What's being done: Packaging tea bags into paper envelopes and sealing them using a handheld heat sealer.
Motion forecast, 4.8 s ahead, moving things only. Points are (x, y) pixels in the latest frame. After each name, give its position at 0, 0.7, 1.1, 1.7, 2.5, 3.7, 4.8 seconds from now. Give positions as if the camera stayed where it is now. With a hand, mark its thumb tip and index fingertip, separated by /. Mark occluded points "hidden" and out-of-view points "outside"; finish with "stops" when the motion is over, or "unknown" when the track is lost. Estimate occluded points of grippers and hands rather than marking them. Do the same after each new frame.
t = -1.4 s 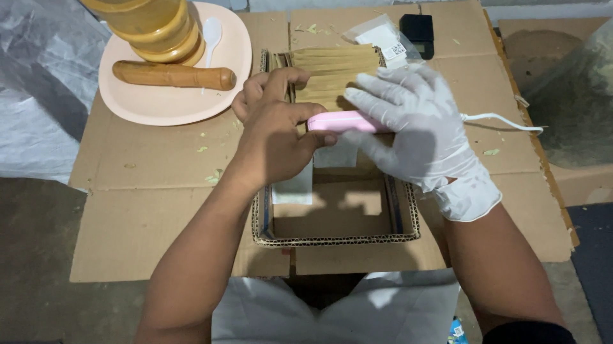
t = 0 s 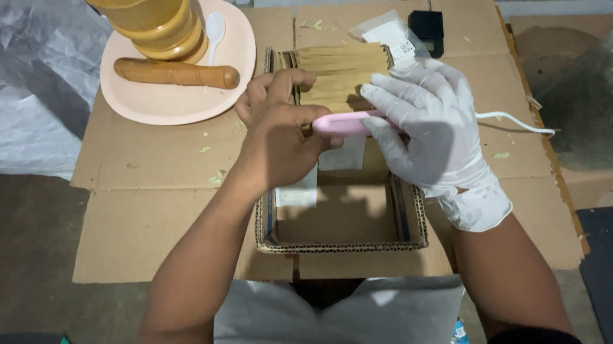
right hand: (368, 113)/(365, 90) (369, 114)/(363, 90) (366, 113)/(361, 90) (372, 112)/(359, 91) (360, 130)/(357, 106) (351, 133)/(359, 109) (352, 132)/(361, 110)

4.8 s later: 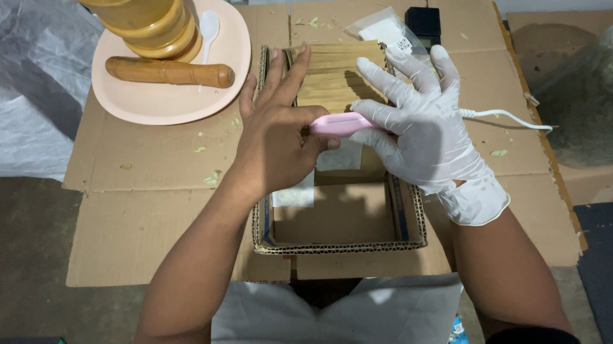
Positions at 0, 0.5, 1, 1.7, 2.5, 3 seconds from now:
left hand: (338, 141)/(338, 135) (338, 141)/(338, 135) (339, 145)/(327, 146) (338, 142)/(329, 141) (330, 141)/(333, 140) (332, 144)/(318, 153)
right hand: (348, 131)/(357, 108) (348, 131)/(356, 108) (353, 138)/(354, 110) (351, 148)/(354, 106) stops

